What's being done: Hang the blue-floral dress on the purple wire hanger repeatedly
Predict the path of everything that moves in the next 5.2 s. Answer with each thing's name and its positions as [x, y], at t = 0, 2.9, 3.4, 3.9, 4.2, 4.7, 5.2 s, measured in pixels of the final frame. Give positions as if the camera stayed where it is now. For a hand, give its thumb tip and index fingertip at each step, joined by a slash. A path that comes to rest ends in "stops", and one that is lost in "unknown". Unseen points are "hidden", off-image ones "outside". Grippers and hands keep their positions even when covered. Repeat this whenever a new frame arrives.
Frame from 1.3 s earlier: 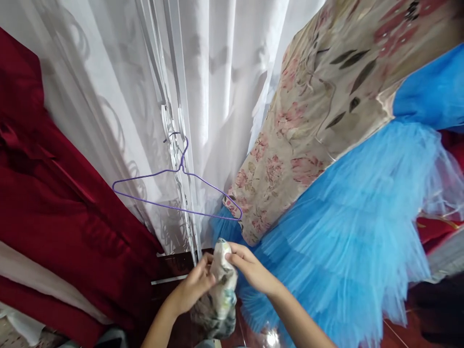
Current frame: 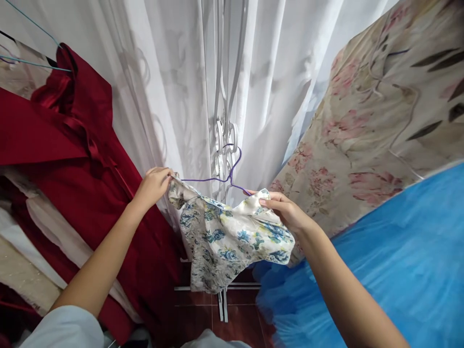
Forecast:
blue-floral white dress: [226, 239] [220, 259] [208, 237] [217, 236] [223, 237] [231, 247] [235, 247]
purple wire hanger: [225, 184] [224, 194] [211, 187] stops
left hand: [169, 179]/[172, 179] [194, 285]/[202, 270] [190, 273]/[173, 267] [224, 267]/[225, 276] [224, 260]/[226, 260] [200, 192]/[202, 194] [198, 235]/[200, 239]
right hand: [258, 203]/[246, 198] [240, 271]/[237, 274] [225, 259]/[229, 268] [228, 218]/[228, 224] [229, 199]/[223, 202] [225, 216]/[230, 223] [228, 258]/[228, 258]

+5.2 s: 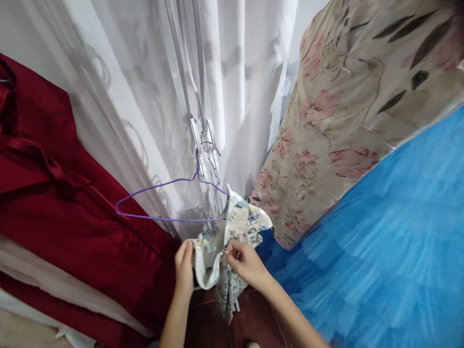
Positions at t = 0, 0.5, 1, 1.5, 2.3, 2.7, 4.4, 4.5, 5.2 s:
blue-floral white dress: [232, 246] [252, 307] [259, 258] [208, 261] [200, 244] [224, 253] [215, 252] [217, 254] [221, 262]
purple wire hanger: [192, 193] [192, 193] [192, 193] [192, 193] [192, 193] [207, 190] [216, 192] [217, 192] [224, 189]
left hand: [192, 241]/[196, 244] [245, 268]/[255, 274] [213, 254]/[215, 259] [143, 236]/[144, 235] [141, 176]/[151, 172] [175, 201]/[174, 198] [195, 279]/[190, 272] [196, 280]/[191, 273] [203, 293]/[182, 289]
right hand: [227, 259]/[227, 259] [255, 279]/[252, 288] [250, 174]/[249, 180] [227, 208]/[226, 216] [226, 205]/[231, 216] [267, 186]/[258, 200] unknown

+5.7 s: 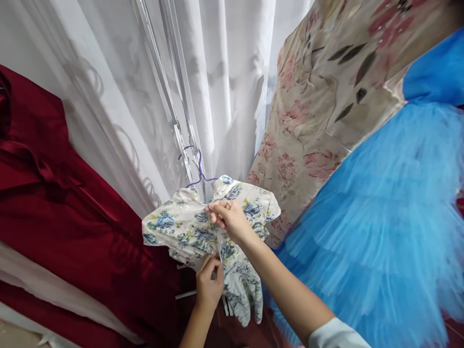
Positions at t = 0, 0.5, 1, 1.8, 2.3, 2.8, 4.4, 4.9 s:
blue-floral white dress: [214, 240] [204, 235] [203, 236] [209, 257] [223, 281] [225, 242] [191, 269] [189, 261]
purple wire hanger: [201, 184] [201, 184] [201, 184] [201, 184] [201, 184] [201, 184] [161, 214] hidden
left hand: [219, 264]/[221, 274] [194, 221]/[194, 208] [198, 210]/[198, 201] [157, 247]/[157, 247] [221, 277]/[218, 262] [197, 256]/[198, 261] [173, 200]/[178, 210] unknown
right hand: [211, 206]/[209, 214] [206, 208]/[208, 216] [208, 209]/[211, 220] [217, 240]/[218, 251] [230, 263]/[229, 275] [238, 182]/[238, 189] [259, 296]/[233, 288] unknown

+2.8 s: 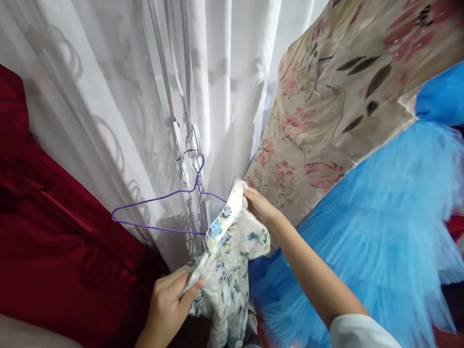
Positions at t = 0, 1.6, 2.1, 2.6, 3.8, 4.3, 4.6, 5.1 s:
blue-floral white dress: [231, 263] [190, 302] [186, 289] [183, 279] [201, 268] [199, 271] [208, 252] [235, 312]
purple wire hanger: [190, 201] [158, 233] hidden hidden [182, 211] stops
left hand: [196, 282]/[198, 288] [168, 214]/[172, 224] unknown
right hand: [244, 192]/[241, 198] [286, 346]/[246, 329] unknown

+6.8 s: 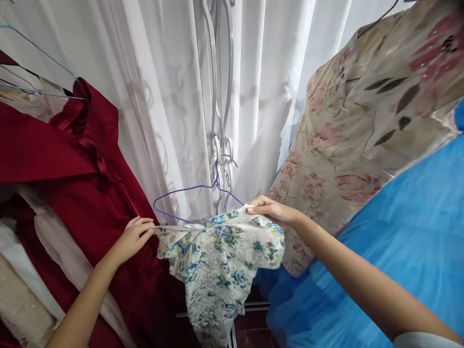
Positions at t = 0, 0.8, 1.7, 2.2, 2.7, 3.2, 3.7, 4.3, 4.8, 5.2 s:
blue-floral white dress: [220, 263] [218, 255] [209, 282] [203, 298] [219, 277] [214, 265] [216, 255] [239, 254] [241, 247] [244, 262]
purple wire hanger: [210, 196] [216, 195] hidden hidden [223, 203] [229, 198] stops
left hand: [156, 232]/[160, 231] [199, 184]/[203, 189] unknown
right hand: [248, 211]/[251, 222] [246, 207]/[249, 218] [244, 269]/[219, 247] [285, 254]/[282, 266] [297, 224]/[284, 224] [245, 270]/[243, 259] [229, 264]/[232, 272] [240, 282]/[245, 291] [245, 200]/[245, 209] [241, 213]/[242, 220]

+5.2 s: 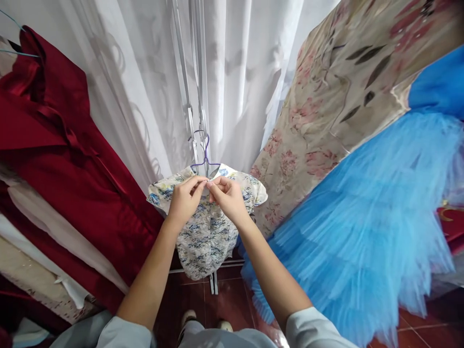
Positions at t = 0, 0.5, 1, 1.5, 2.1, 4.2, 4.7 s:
blue-floral white dress: [207, 222] [201, 207] [204, 259] [244, 247] [201, 215] hidden [189, 230]
purple wire hanger: [206, 167] [206, 167] [206, 167] [206, 167] [206, 167] hidden [198, 175]
left hand: [206, 185]/[209, 183] [138, 178]/[139, 186] [206, 227]/[208, 233] [224, 247]/[225, 249] [143, 194]/[146, 193] unknown
right hand: [207, 182]/[209, 190] [202, 204]/[206, 213] [205, 240]/[206, 236] [252, 199]/[243, 202] [228, 171]/[221, 169] [235, 258]/[217, 254] [204, 233]/[206, 235]

